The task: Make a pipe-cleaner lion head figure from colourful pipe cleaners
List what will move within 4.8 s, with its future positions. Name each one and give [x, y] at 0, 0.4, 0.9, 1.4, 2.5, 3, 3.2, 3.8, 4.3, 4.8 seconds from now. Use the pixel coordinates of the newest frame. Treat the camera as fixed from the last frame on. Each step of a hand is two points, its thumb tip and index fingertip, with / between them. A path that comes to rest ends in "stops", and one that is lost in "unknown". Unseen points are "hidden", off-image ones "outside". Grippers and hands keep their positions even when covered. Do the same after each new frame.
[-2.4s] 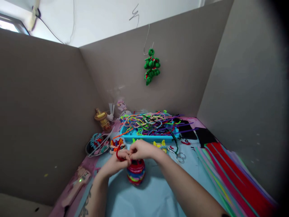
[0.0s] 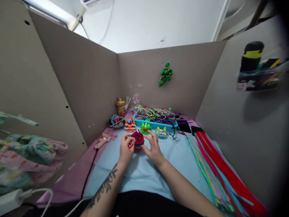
red and rainbow-striped pipe-cleaner lion head: [137, 141] [142, 144] [142, 144] [143, 142] [143, 143] [142, 143] [142, 143] [142, 143] [142, 143] [140, 142]
left hand: [134, 140]/[136, 140] [138, 143]/[139, 141] [136, 142]/[135, 141] [140, 145]/[142, 142] [140, 146]/[142, 143] [140, 146]/[142, 144] [140, 145]/[142, 144] [140, 145]/[141, 144] [141, 147]/[143, 144] [139, 144]/[141, 144]
right hand: [143, 145]/[143, 136] [143, 144]/[141, 145] [144, 145]/[142, 146] [145, 144]/[144, 145] [145, 144]/[142, 145] [145, 145]/[140, 146] [145, 144]/[142, 144] [144, 143]/[142, 144] [147, 143]/[142, 144] [145, 146]/[140, 147]

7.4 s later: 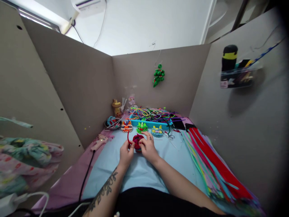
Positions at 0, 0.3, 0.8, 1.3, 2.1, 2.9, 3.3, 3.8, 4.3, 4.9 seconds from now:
right hand: [141, 143]/[139, 145] [141, 144]/[139, 144] [139, 144]/[137, 145] [140, 143]/[138, 144] [141, 142]/[139, 142] [140, 143]/[138, 143] [141, 143]/[137, 144] [142, 143]/[140, 144] [139, 144]/[138, 145] [137, 149]/[135, 150]

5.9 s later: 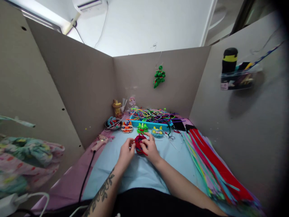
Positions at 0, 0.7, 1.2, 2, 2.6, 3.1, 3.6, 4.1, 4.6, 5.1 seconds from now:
red and rainbow-striped pipe-cleaner lion head: [140, 145] [138, 144] [137, 144] [140, 144] [141, 144] [140, 145] [141, 143] [141, 138] stops
left hand: [135, 144]/[135, 142] [134, 147]/[137, 147] [131, 145]/[133, 146] [138, 145]/[141, 144] [136, 146]/[139, 146] [134, 145]/[137, 146] [137, 142]/[139, 142] [139, 138]/[141, 138] [140, 139]/[142, 140] [137, 139]/[139, 138]
right hand: [142, 143]/[140, 145] [142, 144]/[140, 146] [148, 140]/[143, 138] [142, 143]/[140, 142] [141, 143]/[140, 144] [141, 146]/[141, 146] [143, 141]/[143, 142] [144, 139]/[142, 138] [145, 139]/[143, 139] [144, 141]/[142, 143]

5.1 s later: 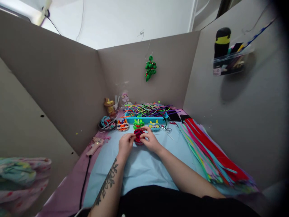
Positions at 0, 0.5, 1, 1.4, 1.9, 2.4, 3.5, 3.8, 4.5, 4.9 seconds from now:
left hand: [134, 137]/[136, 136] [135, 138]/[137, 136] [135, 139]/[137, 136] [133, 138]/[134, 135] [135, 138]/[135, 137] [138, 141]/[138, 138] [141, 143]/[143, 140] [140, 142]/[143, 141] [135, 138]/[137, 137] [136, 140]/[138, 141]

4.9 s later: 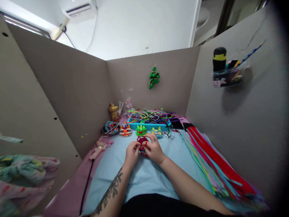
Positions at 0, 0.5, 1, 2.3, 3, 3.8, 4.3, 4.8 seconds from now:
left hand: [140, 145]/[142, 147] [139, 142]/[139, 147] [144, 149]/[145, 145] [137, 143]/[135, 145] [138, 143]/[136, 145] [138, 147]/[143, 145] [138, 145]/[139, 146] [140, 146]/[140, 148]
right hand: [144, 144]/[141, 146] [143, 149]/[139, 151] [143, 149]/[138, 145] [145, 142]/[142, 143] [144, 144]/[143, 144] [146, 144]/[146, 147] [145, 146]/[144, 147] [147, 142]/[146, 143]

